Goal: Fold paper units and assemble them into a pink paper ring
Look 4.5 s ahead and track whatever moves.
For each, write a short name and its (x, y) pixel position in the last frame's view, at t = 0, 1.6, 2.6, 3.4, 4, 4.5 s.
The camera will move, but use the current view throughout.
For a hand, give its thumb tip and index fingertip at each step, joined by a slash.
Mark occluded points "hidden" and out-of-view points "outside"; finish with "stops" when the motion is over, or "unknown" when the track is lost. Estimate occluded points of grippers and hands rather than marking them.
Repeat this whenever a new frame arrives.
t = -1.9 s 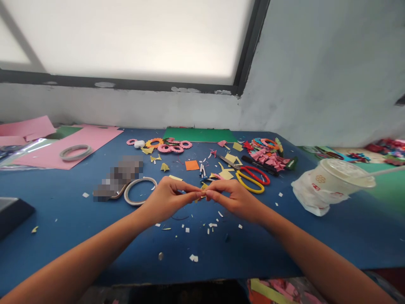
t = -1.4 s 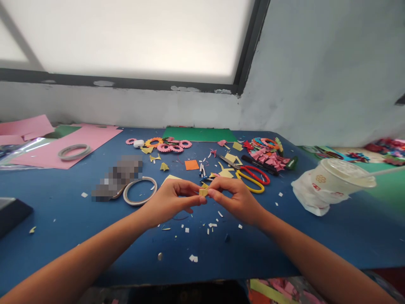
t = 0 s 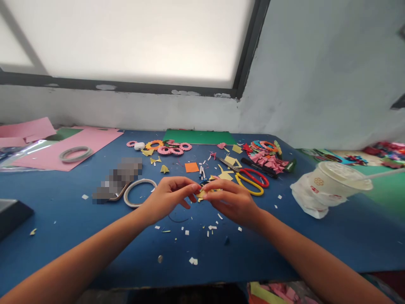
yellow folded paper unit: (202, 193) (203, 191) (199, 192) (198, 199) (198, 201) (200, 197)
smartphone: (118, 181) hidden (131, 165) (132, 165) (133, 162) (132, 159)
right hand: (211, 198)/(203, 201) (206, 192)/(207, 193) (203, 200)/(201, 201) (198, 199)/(197, 185) (198, 200)/(196, 186) (197, 201)/(195, 188)

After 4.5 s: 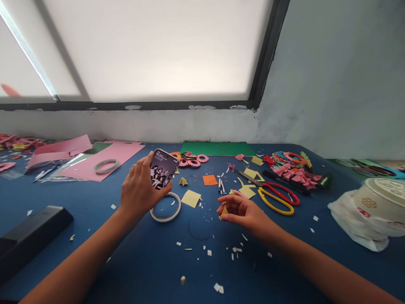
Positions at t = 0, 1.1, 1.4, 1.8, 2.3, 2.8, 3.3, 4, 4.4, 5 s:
yellow folded paper unit: (223, 212) (224, 214) (225, 210) (230, 206) (236, 208) (235, 207) (232, 207) (225, 216) (226, 222) (241, 182)
smartphone: (159, 172) (157, 170) (154, 176) (153, 187) (151, 189) stops
left hand: (168, 180)/(154, 152) (165, 178)/(151, 151) (163, 180)/(147, 155) (165, 182)/(155, 168) (240, 213)/(235, 214) (234, 211)/(240, 211) (231, 212)/(229, 210) (228, 223)/(227, 225) (230, 227)/(227, 238) (212, 207)/(215, 209)
right hand: (221, 217)/(218, 202) (222, 222)/(220, 206) (226, 208)/(227, 196) (232, 209)/(237, 195) (239, 213)/(246, 212) (233, 215)/(235, 208) (234, 214)/(230, 213) (227, 221)/(225, 220) (227, 227)/(226, 228) (245, 181)/(247, 184)

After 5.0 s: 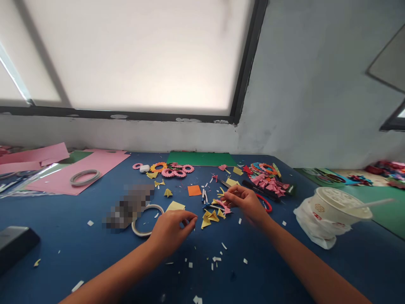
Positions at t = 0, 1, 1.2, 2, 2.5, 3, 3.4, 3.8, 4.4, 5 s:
yellow folded paper unit: (221, 195) (230, 184) (230, 185) (232, 183) (215, 205) (212, 213) (214, 214) (215, 216) stops
partial pink paper ring: (222, 204) (222, 204) (226, 204) (217, 179) (201, 213) (199, 222) (201, 227) (203, 231) (201, 233) (200, 236)
left hand: (195, 220)/(198, 221) (220, 197)/(219, 194) (222, 196)/(221, 191) (227, 187)/(226, 183) (211, 201)/(211, 200) (208, 209)/(208, 208) (210, 215)/(213, 215) (212, 219)/(214, 220) stops
right hand: (225, 194)/(226, 197) (233, 183)/(231, 183) (233, 183)/(232, 183) (234, 184)/(233, 181) (218, 208)/(217, 203) (216, 216)/(214, 212) (213, 221)/(214, 221) (215, 223)/(219, 224) (214, 225)/(216, 224) (215, 230)/(219, 226)

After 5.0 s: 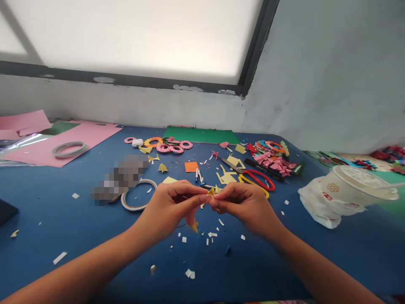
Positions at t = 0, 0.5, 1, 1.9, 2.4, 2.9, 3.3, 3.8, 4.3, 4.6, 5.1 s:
yellow folded paper unit: (212, 193) (212, 195) (214, 195) (214, 197) (218, 203) (213, 191) (209, 188) (217, 204) (221, 213) (220, 213) (218, 208)
partial pink paper ring: (192, 213) (195, 207) (199, 210) (201, 210) (200, 205) (196, 194) (192, 191) (197, 203) (200, 208) (200, 208) (199, 205)
blue and silver drawing compass: (199, 177) (199, 177) (199, 177) (199, 177) (199, 177) (199, 177) (213, 168) (237, 150) (275, 189) (275, 192) (280, 208)
left hand: (208, 198)/(211, 198) (206, 203)/(212, 194) (208, 204)/(214, 199) (207, 208)/(216, 203) (210, 205)/(215, 195) (205, 194)/(209, 186) (204, 189)/(204, 182) (212, 206)/(213, 195) (215, 214)/(216, 202) (214, 214)/(215, 201) (213, 208)/(212, 197)
right hand: (211, 206)/(216, 203) (213, 203)/(214, 197) (213, 206)/(213, 200) (215, 207)/(220, 204) (219, 202)/(221, 201) (237, 168)/(231, 174) (221, 189)/(216, 190) (232, 172)/(234, 176) (228, 204)/(228, 208) (227, 206)/(227, 210) (223, 208)/(223, 210)

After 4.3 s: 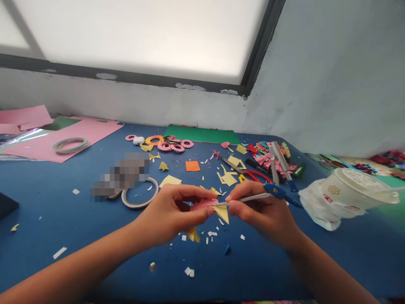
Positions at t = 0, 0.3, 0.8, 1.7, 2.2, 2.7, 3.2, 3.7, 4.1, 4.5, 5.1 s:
yellow folded paper unit: (222, 212) (221, 212) (219, 207) (217, 203) (217, 210) (215, 208) (215, 195) (223, 210) (222, 215) (220, 221) (218, 230)
partial pink paper ring: (201, 207) (201, 206) (199, 204) (198, 203) (204, 207) (201, 209) (202, 198) (210, 209) (206, 211) (209, 222) (204, 219)
blue and silver drawing compass: (277, 189) (277, 192) (281, 208) (272, 216) (262, 222) (258, 225) (237, 205) stops
left hand: (216, 212)/(217, 200) (215, 212)/(216, 200) (214, 206)/(213, 196) (208, 205)/(214, 195) (207, 210)/(220, 206) (206, 208)/(218, 202) (201, 200)/(212, 204) (209, 217)/(210, 219) (207, 225)/(216, 229) (205, 241)/(220, 243) (211, 241)/(217, 249)
right hand: (229, 203)/(229, 207) (228, 205)/(228, 209) (225, 207)/(224, 209) (222, 194)/(222, 196) (217, 205)/(227, 205) (217, 202)/(233, 205) (224, 187)/(228, 192) (223, 204)/(221, 186) (224, 224)/(216, 219) (233, 238)/(224, 234) (225, 229)/(218, 235)

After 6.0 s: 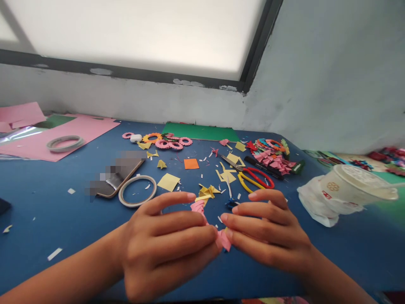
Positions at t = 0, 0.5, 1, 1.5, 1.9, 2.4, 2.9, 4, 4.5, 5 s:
yellow folded paper unit: hidden hidden hidden (223, 236) (236, 249) (236, 254) (231, 243) (224, 229) (226, 233) (223, 231)
partial pink paper ring: (206, 220) (206, 219) (207, 220) (206, 219) (208, 221) (216, 227) (215, 223) (212, 209) stops
blue and silver drawing compass: (232, 204) (232, 204) (232, 204) (232, 204) (232, 204) (232, 204) (236, 203) (359, 254) (333, 272) (356, 271)
left hand: (209, 241)/(224, 251) (213, 239)/(221, 248) (219, 244)/(221, 252) (219, 244)/(221, 252) (214, 248)/(223, 255) (205, 244)/(217, 244) (213, 238)/(214, 238) (207, 215)/(211, 222) (210, 221)/(210, 225) (208, 218)/(207, 224)
right hand: (232, 234)/(229, 242) (230, 236)/(226, 234) (230, 230)/(224, 242) (236, 231)/(225, 239) (224, 236)/(226, 244) (246, 192)/(235, 191) (230, 212)/(240, 204) (300, 237)/(285, 240) (281, 250)/(265, 253) (293, 232)/(278, 232)

